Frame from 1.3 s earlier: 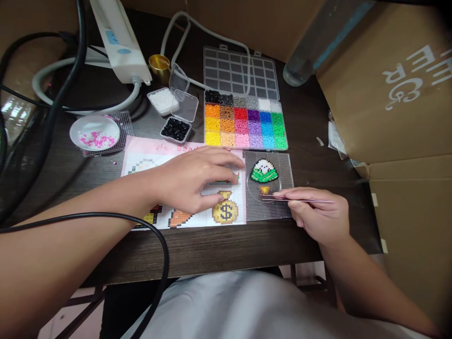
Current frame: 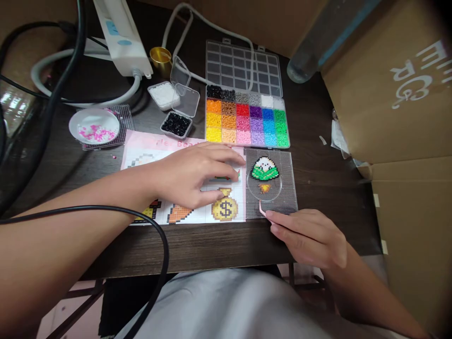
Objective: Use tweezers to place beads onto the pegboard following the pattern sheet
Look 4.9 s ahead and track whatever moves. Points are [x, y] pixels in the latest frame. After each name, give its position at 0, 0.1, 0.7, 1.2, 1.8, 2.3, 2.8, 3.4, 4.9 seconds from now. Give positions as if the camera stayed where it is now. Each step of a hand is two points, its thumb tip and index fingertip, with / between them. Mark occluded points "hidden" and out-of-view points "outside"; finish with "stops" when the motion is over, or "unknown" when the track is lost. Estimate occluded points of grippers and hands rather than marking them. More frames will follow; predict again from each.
pink tweezers: [277, 223] [277, 220] [297, 220] [297, 220] [305, 205] [302, 205] [301, 204] [300, 205] [332, 184]
right hand: [276, 228]/[266, 226] [281, 226]/[274, 226] [283, 218]/[279, 216] [284, 217]/[277, 217] [288, 203]/[286, 199] [286, 202]/[283, 200] [285, 202]/[281, 200] [284, 201]/[280, 200] [324, 184]/[324, 177]

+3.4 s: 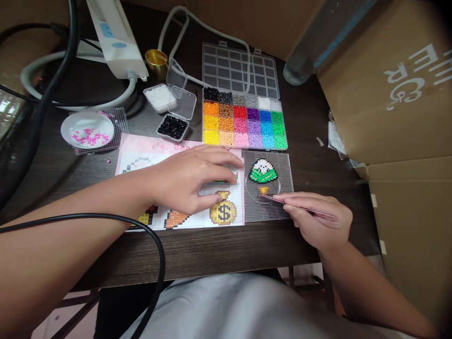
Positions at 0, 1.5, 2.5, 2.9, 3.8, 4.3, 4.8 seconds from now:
pink tweezers: [299, 207] [330, 186] [272, 104] [251, 105] [246, 107] stops
left hand: [220, 193]/[235, 189] [221, 197]/[234, 189] [215, 199]/[231, 189] stops
right hand: [283, 204]/[279, 203] [323, 186]/[322, 180] [261, 100]/[254, 103] [236, 101]/[230, 105] [233, 106]/[227, 110] stops

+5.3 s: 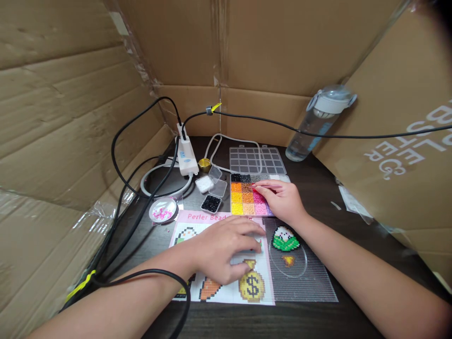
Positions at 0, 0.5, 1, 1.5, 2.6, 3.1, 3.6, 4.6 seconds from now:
pink tweezers: [266, 186] [267, 186] [266, 186] [266, 186] [267, 185] [270, 187] [276, 191] [335, 266]
left hand: [249, 270]/[261, 259] [249, 270]/[261, 259] [249, 270]/[262, 259] [248, 269]/[261, 258] [249, 270]/[261, 259] [249, 270]/[261, 259] [250, 269]/[261, 259] [258, 260]/[269, 256]
right hand: [255, 186]/[252, 187] [258, 185]/[254, 186] [256, 186]/[252, 187] [256, 186]/[252, 188] [257, 185]/[253, 187] [259, 186]/[254, 187] [262, 191]/[258, 192] [320, 266]/[315, 264]

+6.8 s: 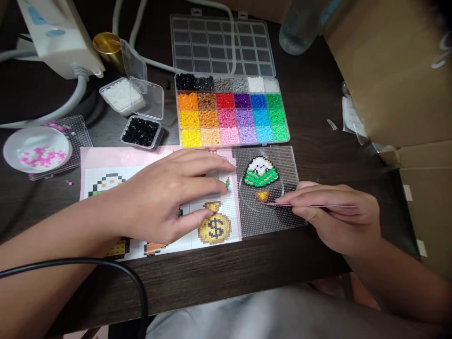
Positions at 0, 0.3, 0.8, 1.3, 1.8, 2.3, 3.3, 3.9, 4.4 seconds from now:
pink tweezers: [312, 205] [316, 201] [308, 186] [234, 78] [220, 91] [221, 95] stops
left hand: [211, 207]/[230, 198] [211, 207]/[230, 198] [204, 219]/[221, 204] stops
right hand: [288, 205]/[283, 207] [293, 203]/[289, 202] [295, 187]/[285, 184] [208, 74]/[207, 89] [204, 86]/[200, 94] [199, 93]/[196, 99] stops

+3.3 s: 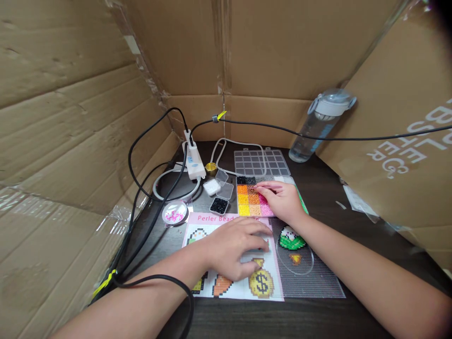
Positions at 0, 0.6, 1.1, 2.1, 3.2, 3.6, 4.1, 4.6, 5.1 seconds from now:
pink tweezers: [267, 187] [267, 187] [267, 188] [323, 198] [348, 279] [347, 278] [347, 277] [349, 277] [373, 215]
right hand: [257, 186]/[254, 188] [257, 185]/[254, 188] [257, 186]/[255, 188] [304, 197]/[301, 195] [328, 271]/[320, 266] [328, 270]/[320, 265] [329, 270]/[321, 263] [330, 269]/[320, 263] [346, 207]/[342, 204]

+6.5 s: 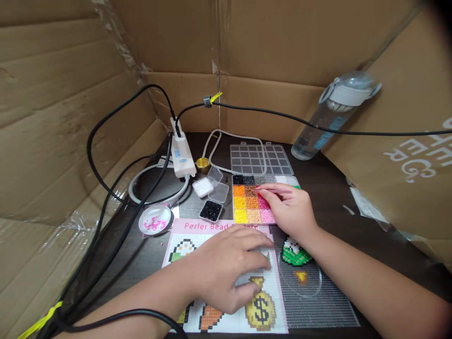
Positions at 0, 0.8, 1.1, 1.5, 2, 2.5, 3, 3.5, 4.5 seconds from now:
pink tweezers: [272, 190] [271, 190] [273, 189] [274, 188] [272, 189] [281, 189] [390, 272] [372, 310] [367, 309]
left hand: [258, 289]/[271, 275] [260, 290]/[271, 275] [259, 290]/[270, 275] [258, 291]/[269, 275] [257, 290]/[270, 276] [259, 289]/[271, 275] [261, 277]/[274, 271] stops
right hand: [260, 188]/[255, 190] [259, 189]/[254, 191] [261, 188]/[256, 189] [262, 187]/[258, 189] [261, 187]/[257, 189] [266, 185]/[261, 187] [365, 260]/[355, 257] [349, 299]/[339, 289] [343, 298]/[334, 287]

